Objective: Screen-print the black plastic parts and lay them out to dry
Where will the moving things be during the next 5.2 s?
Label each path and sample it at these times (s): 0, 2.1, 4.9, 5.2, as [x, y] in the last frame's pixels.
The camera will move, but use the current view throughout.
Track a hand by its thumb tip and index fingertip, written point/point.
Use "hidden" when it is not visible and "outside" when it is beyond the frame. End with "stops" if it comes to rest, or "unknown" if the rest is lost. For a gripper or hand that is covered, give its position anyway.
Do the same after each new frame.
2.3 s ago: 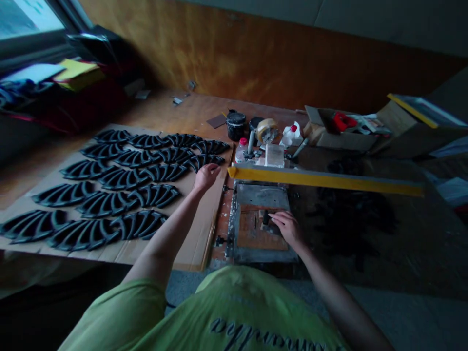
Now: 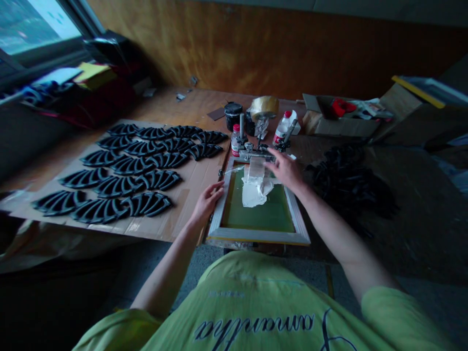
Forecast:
screen-printing frame with yellow edge: [257, 201] [257, 204] [278, 140] [278, 140]
black plastic part: hidden hidden [300, 194] [250, 201]
left hand: [224, 189]/[224, 184] [225, 199]/[225, 194] unknown
right hand: [269, 164]/[271, 151] [285, 181]/[283, 177] [298, 196]/[300, 192] [251, 205]/[249, 196]

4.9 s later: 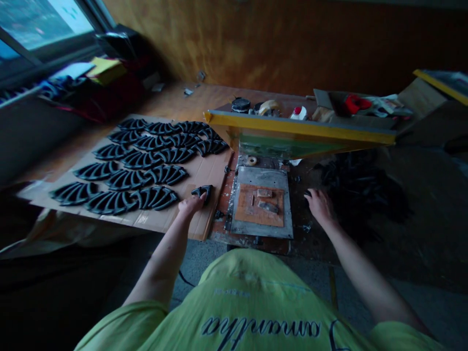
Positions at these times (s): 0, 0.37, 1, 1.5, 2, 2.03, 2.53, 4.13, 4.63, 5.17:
screen-printing frame with yellow edge: [289, 138] [289, 138] [263, 202] [261, 200] [261, 199] [261, 199] [275, 173] [289, 136] [262, 200] [260, 199]
ink-covered squeegee: [264, 172] [264, 172] [264, 172] [261, 197] [262, 206] [263, 204] [268, 146] [268, 146] [268, 146] [261, 206]
black plastic part: [309, 194] [256, 199] hidden hidden hidden hidden [193, 198] stops
right hand: [306, 195]/[308, 192] [256, 203]/[255, 194] [291, 182]/[290, 176] [265, 200]/[262, 201] [265, 206]/[260, 207] [264, 204]/[259, 203] [297, 167]/[297, 170] [265, 201]/[258, 198] [289, 175]/[288, 165] [271, 206]/[265, 208]

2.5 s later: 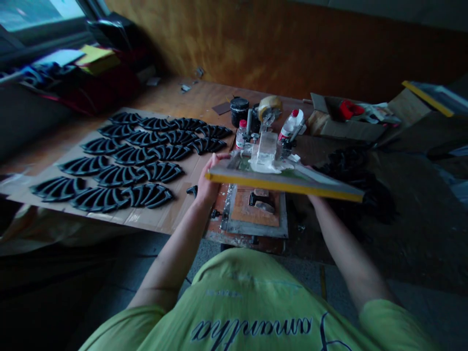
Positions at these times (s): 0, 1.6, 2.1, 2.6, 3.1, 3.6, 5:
screen-printing frame with yellow edge: [272, 174] [287, 138] [258, 200] [256, 199] [257, 200] [279, 167] [284, 136]
ink-covered squeegee: [268, 146] [268, 146] [268, 146] [260, 205] [261, 193] [271, 141] [271, 141]
black plastic part: hidden [254, 199] hidden hidden hidden [259, 199] [187, 198]
left hand: [217, 156]/[229, 160] [212, 139]/[223, 142] [231, 194]/[229, 187] [230, 200]/[228, 193] [231, 200]/[228, 193] [214, 148]/[230, 152] [201, 188]/[200, 198]
right hand: [294, 168]/[293, 171] [261, 201]/[254, 198] [285, 176]/[285, 166] [267, 206]/[262, 208] [258, 198]/[255, 192] [282, 182]/[285, 183] [257, 201]/[256, 193]

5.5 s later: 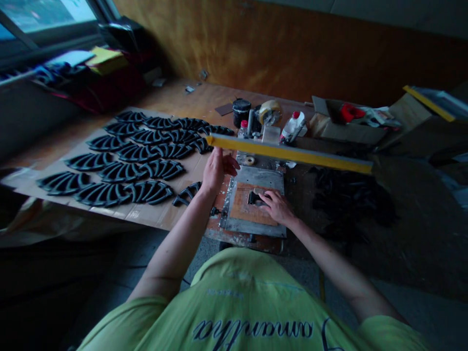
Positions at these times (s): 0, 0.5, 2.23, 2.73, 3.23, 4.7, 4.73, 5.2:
screen-printing frame with yellow edge: [282, 155] hidden [287, 136] stops
black plastic part: [206, 189] [206, 189] [206, 189] [206, 189] [205, 190] [219, 162] stops
black plastic part: [197, 188] [197, 188] [197, 188] [197, 188] [199, 191] [211, 159] stops
black plastic part: [190, 192] [190, 192] [190, 192] [190, 192] [192, 194] [204, 157] stops
black plastic part: [181, 199] [181, 199] [181, 199] [181, 199] [185, 199] [196, 157] stops
black plastic part: [255, 199] hidden [256, 195] [178, 204] [176, 206] [189, 160] stops
black plastic part: hidden hidden hidden [319, 197] [294, 195] [253, 198] [253, 198] hidden
right hand: [259, 207]/[256, 197] [274, 173]/[277, 162] [262, 199]/[264, 200] [316, 206]/[312, 209] [292, 198]/[292, 194] [262, 200]/[252, 195] [262, 200]/[252, 195] [244, 211]/[243, 194]

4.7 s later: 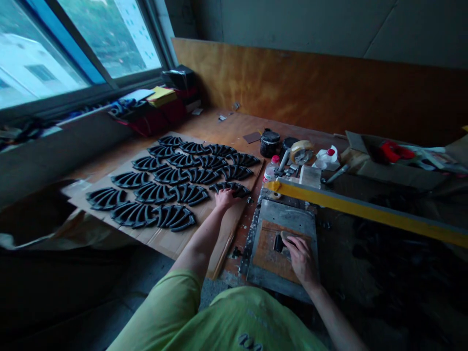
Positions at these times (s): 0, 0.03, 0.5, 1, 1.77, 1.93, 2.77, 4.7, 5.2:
screen-printing frame with yellow edge: [351, 211] [351, 211] [351, 211] [315, 259] [289, 249] [289, 249] [344, 212] [338, 199] [338, 199]
ink-covered squeegee: [310, 176] [310, 176] [310, 176] [310, 176] [292, 251] [287, 245] hidden hidden hidden
black plastic part: [280, 244] [280, 244] hidden hidden hidden hidden [289, 248] [228, 222] [229, 224]
black plastic part: hidden hidden hidden hidden hidden hidden hidden [347, 255] [280, 245]
left hand: [239, 199]/[235, 192] [238, 199]/[234, 192] [246, 182]/[245, 181] [258, 214]/[262, 216] [255, 240]/[252, 228] [256, 240]/[252, 228] [263, 184]/[269, 186] [231, 229]/[223, 225] [250, 198]/[249, 199]
right hand: [291, 248]/[280, 240] [291, 248]/[280, 240] [269, 257]/[268, 236] unknown

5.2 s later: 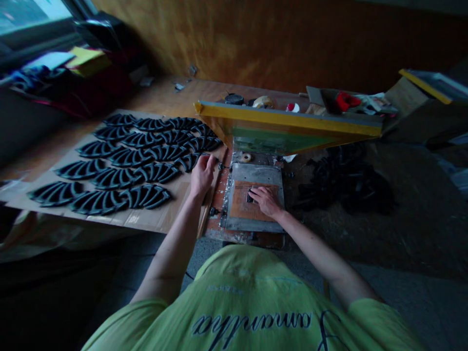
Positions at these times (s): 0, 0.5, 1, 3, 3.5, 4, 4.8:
screen-printing frame with yellow edge: [278, 132] [259, 190] [255, 197] [278, 133] [278, 133] [260, 193] [255, 197]
ink-covered squeegee: hidden [259, 156] [254, 182] hidden hidden [261, 157] [262, 195]
black plastic part: [252, 197] hidden hidden [187, 192] [189, 192] [193, 192] [193, 192]
black plastic part: hidden hidden hidden [303, 199] [257, 195] hidden hidden
left hand: [212, 156]/[214, 160] [215, 171]/[226, 175] [229, 197]/[225, 189] [199, 190]/[199, 197] unknown

